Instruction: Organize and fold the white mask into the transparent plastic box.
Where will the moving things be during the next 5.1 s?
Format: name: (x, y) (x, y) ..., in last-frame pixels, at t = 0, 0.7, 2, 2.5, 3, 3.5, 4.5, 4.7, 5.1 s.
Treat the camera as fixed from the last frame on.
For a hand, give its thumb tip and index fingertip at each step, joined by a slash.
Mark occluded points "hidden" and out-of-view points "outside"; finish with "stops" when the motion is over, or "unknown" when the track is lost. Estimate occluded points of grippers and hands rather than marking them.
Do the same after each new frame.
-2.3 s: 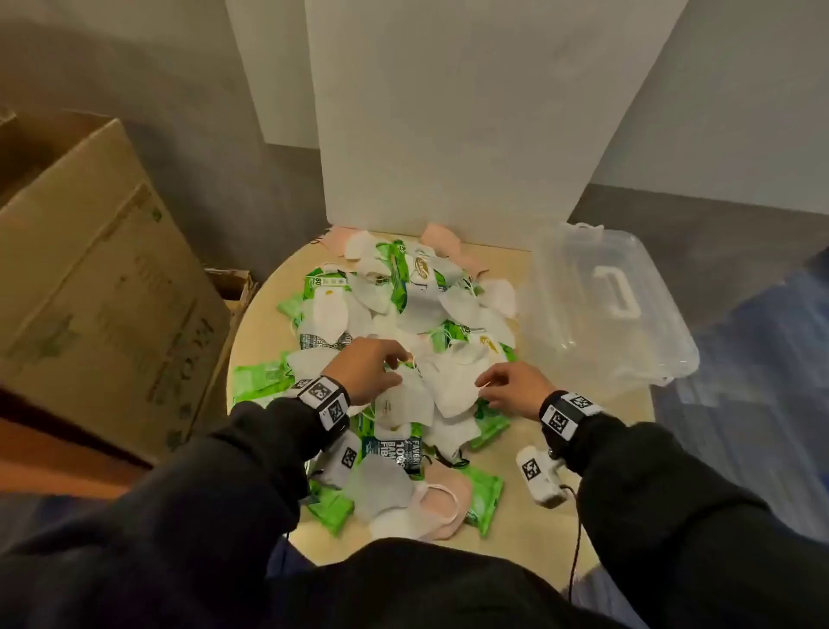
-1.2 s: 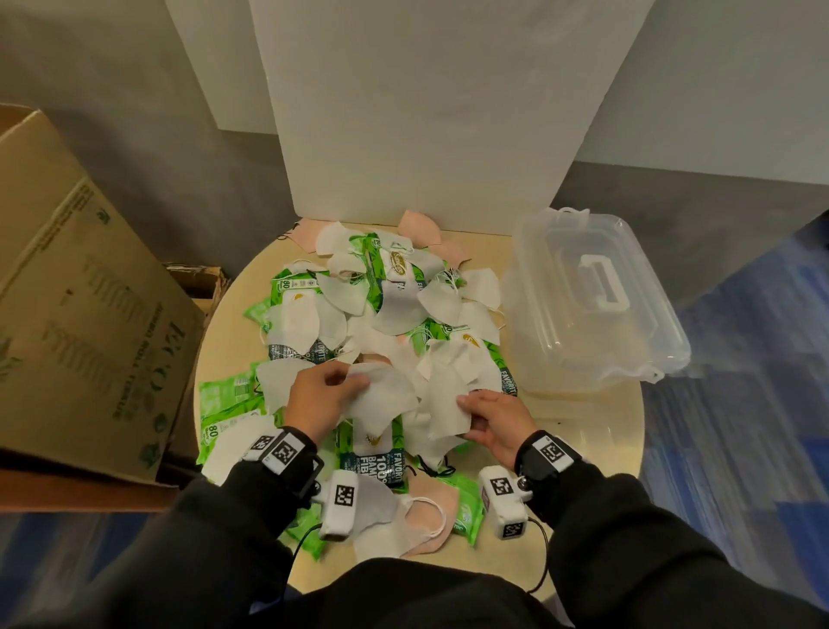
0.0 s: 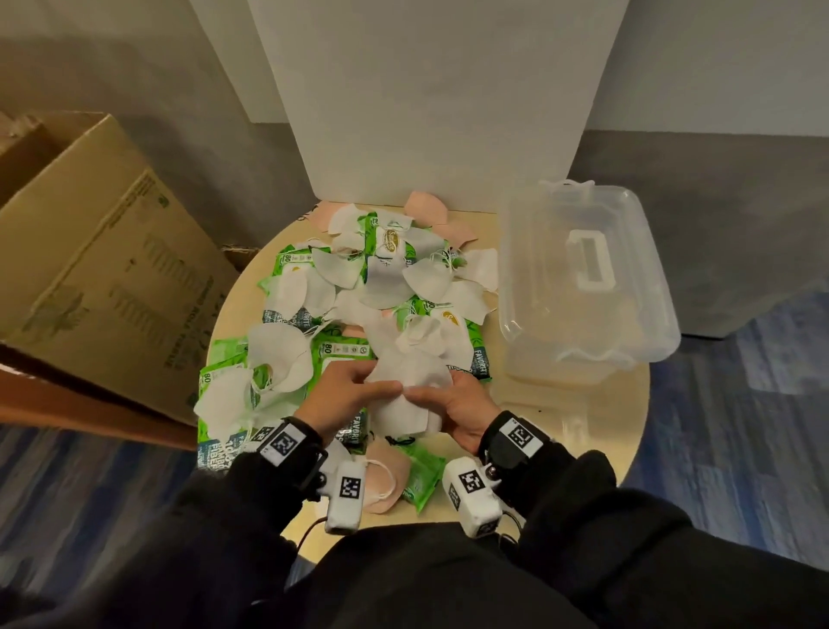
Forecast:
white face mask: (404, 393) (381, 380) (357, 393) (364, 394) (350, 400) (380, 386) (362, 380) hidden hidden
white face mask: (425, 399) (400, 404) (359, 397) (367, 396) (352, 401) (380, 386) (362, 380) (364, 383) (343, 386)
white face mask: (224, 402) (224, 402) (224, 402) (224, 402) (224, 402) (233, 400) (336, 365) (363, 378) (345, 382)
left hand: (399, 385)/(401, 378) (371, 365)/(365, 358) (350, 379)/(351, 351) (344, 383)/(337, 389) (326, 391)/(322, 395) (222, 390)/(215, 373) (328, 346)/(323, 349) (363, 375)/(362, 372) (345, 373)/(327, 342)
right hand: (405, 396)/(404, 377) (393, 374)/(387, 377) (370, 375)/(360, 374) (384, 378)/(372, 370) (365, 387)/(355, 378) (394, 374)/(385, 364) (370, 363)/(363, 358) (378, 363)/(362, 363) (359, 370)/(348, 365)

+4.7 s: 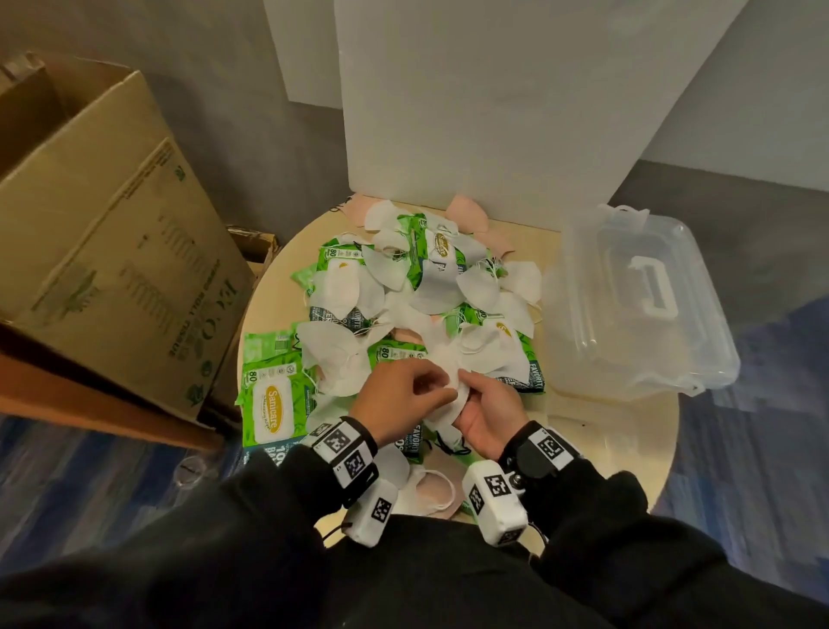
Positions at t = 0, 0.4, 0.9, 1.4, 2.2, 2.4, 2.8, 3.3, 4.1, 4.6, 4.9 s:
white face mask: (447, 396) (427, 398) (426, 391) (426, 397) (446, 402) (451, 400) (455, 395) (447, 388) (453, 376) stops
white face mask: (442, 389) (425, 393) (423, 388) (425, 396) (446, 402) (451, 400) (455, 395) hidden hidden hidden hidden
white face mask: (334, 353) (334, 353) (334, 353) (334, 353) (334, 353) (334, 353) (348, 329) (431, 356) (452, 371) stops
left hand: (455, 389)/(448, 385) (431, 385)/(410, 351) (407, 359)/(404, 358) (423, 373)/(416, 365) (356, 339)/(353, 329) (313, 320)/(295, 296) (343, 314)/(340, 313) (431, 359)/(438, 356) (454, 400)/(456, 397) (455, 401)/(454, 400) (455, 402)/(450, 403)
right hand: (459, 375)/(437, 373) (445, 382)/(427, 376) (453, 378)/(434, 374) (453, 371)/(431, 371) (461, 387)/(448, 381) (471, 385)/(459, 378) (474, 382)/(459, 376) (463, 367)/(445, 360) (464, 366)/(438, 364) (467, 366)/(439, 365) (471, 361)/(439, 363)

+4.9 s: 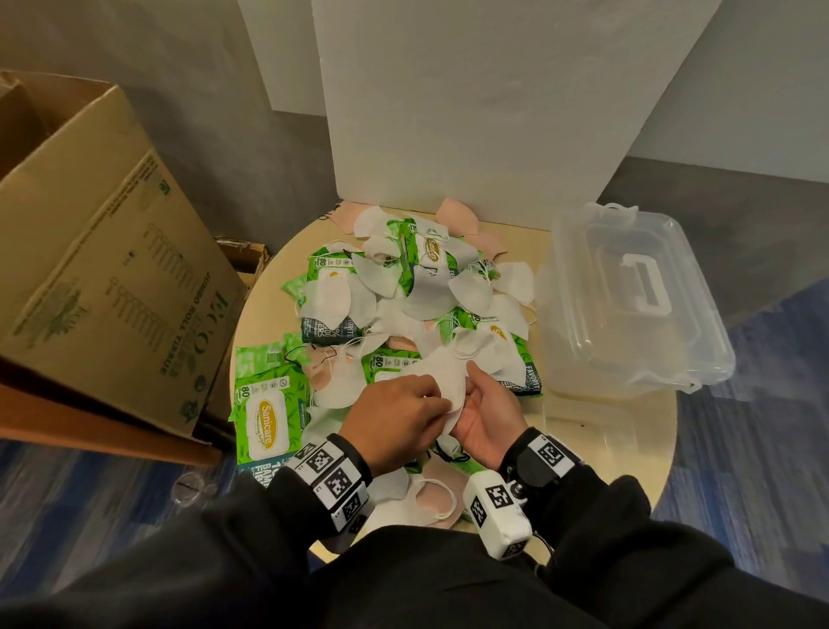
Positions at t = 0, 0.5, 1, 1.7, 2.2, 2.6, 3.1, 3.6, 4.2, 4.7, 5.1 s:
white face mask: (446, 383) (440, 380) (428, 409) (514, 428) (603, 436) (613, 450) (613, 460) (590, 464) (591, 444) stops
white face mask: (443, 380) (438, 376) (425, 408) (524, 428) (623, 436) (629, 451) (622, 460) (591, 464) (586, 469) hidden hidden
left hand: (450, 411)/(446, 412) (451, 415)/(443, 412) (426, 382)/(423, 358) (474, 408)/(474, 397) (547, 424)/(556, 422) (568, 435)/(575, 436) (567, 441)/(572, 443) (556, 451)/(548, 451) (522, 410)/(522, 410) (358, 376)/(350, 364) (333, 422)/(338, 403)
right hand: (465, 368)/(433, 371) (457, 376)/(430, 374) (446, 393)/(427, 383) (543, 431)/(539, 426) (618, 435)/(619, 427) (630, 438)/(624, 432) (636, 443)/(625, 439) (595, 457)/(582, 439) (566, 428)/(568, 428) (459, 431)/(461, 424) (461, 431)/(460, 392)

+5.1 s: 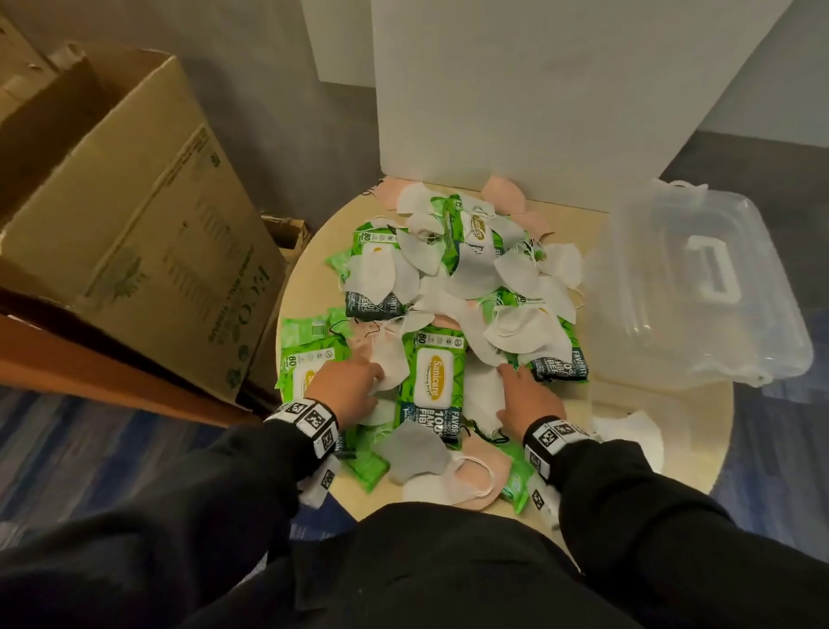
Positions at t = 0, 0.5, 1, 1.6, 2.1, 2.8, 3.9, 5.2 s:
white face mask: (387, 359) (392, 344) (355, 309) (427, 326) (439, 327) (425, 363) (431, 367) (439, 335)
white face mask: (483, 393) (494, 383) (479, 355) (459, 349) (448, 335) (432, 367) (434, 368) (443, 336)
left hand: (375, 395)/(380, 377) (385, 355)/(380, 361) (347, 299)/(349, 306) (403, 319)/(412, 307) (448, 350)/(455, 342) (418, 357)/(430, 322) (417, 346)/(414, 340) (430, 338)/(429, 337)
right hand: (502, 412)/(502, 373) (508, 373)/(511, 372) (500, 342)/(501, 341) (477, 332)/(475, 329) (465, 323)/(453, 324) (447, 348)/(449, 352) (455, 363)/(462, 357) (467, 326)/(448, 356)

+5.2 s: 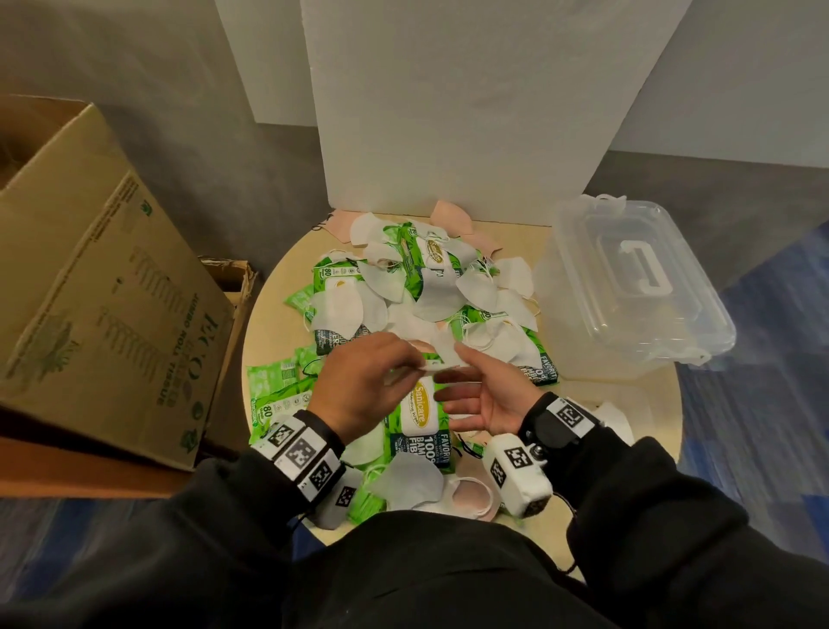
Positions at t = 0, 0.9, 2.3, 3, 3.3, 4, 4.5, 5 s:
white face mask: (427, 363) (532, 420) (625, 439) (612, 446) (621, 450) hidden hidden hidden
white face mask: (431, 363) (532, 420) (625, 439) (612, 446) (621, 450) hidden hidden hidden
white face mask: hidden (490, 343) (490, 343) (490, 343) (490, 343) (481, 343) (470, 366) (475, 373)
left hand: (421, 368)/(419, 366) (477, 433)/(475, 422) (595, 437)/(597, 436) (579, 432)/(572, 433) (546, 398)/(544, 400) (359, 428)/(346, 394) (357, 463)/(357, 450) (361, 449)/(359, 444)
right hand: (450, 349)/(435, 382) (552, 408)/(548, 409) (637, 427)/(626, 411) (618, 445)/(606, 431) (596, 423)/(598, 422) (498, 380)/(479, 355) (474, 374)/(491, 366) (482, 363)/(485, 357)

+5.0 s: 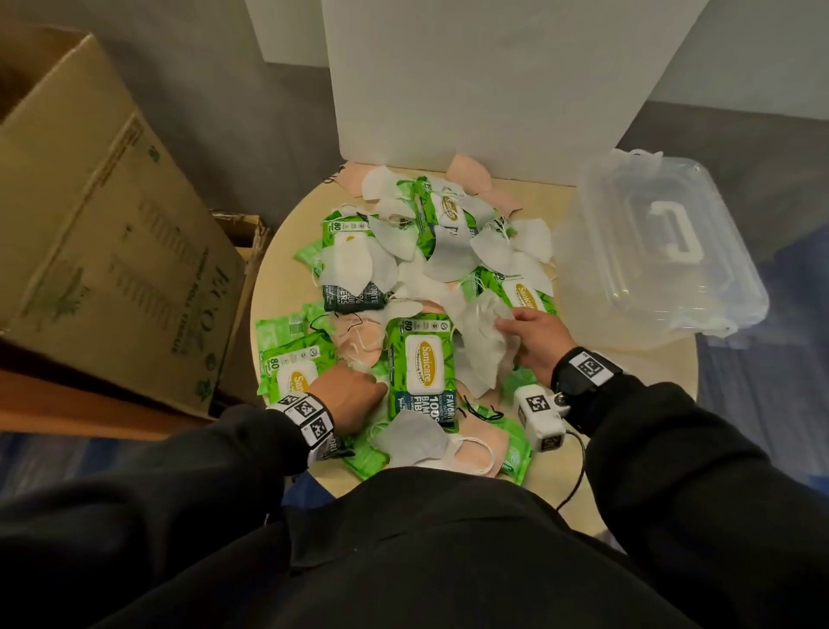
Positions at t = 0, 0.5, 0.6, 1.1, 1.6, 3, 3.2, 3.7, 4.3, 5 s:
white face mask: (380, 396) (377, 380) (373, 367) (410, 314) (398, 259) (433, 364) (433, 366) (424, 361) (421, 361) (419, 344)
white face mask: (484, 335) (518, 343) (523, 343) (476, 327) (467, 318) (439, 366) (438, 368) (428, 363) (426, 363) (423, 346)
left hand: (366, 405)/(364, 400) (367, 367)/(373, 369) (363, 343)/(375, 339) (385, 307)/(388, 284) (376, 248)/(380, 237) (440, 335)/(429, 293) (420, 335)/(425, 320) (410, 335)/(403, 330) (410, 334)/(399, 335) (413, 314)/(402, 315)
right hand: (492, 325)/(495, 319) (497, 309)/(505, 313) (506, 286)/(509, 304) (486, 308)/(489, 302) (484, 294)/(477, 301) (449, 344)/(431, 345) (448, 349)/(425, 338) (448, 348)/(450, 343) (448, 351)/(447, 343) (460, 321)/(463, 344)

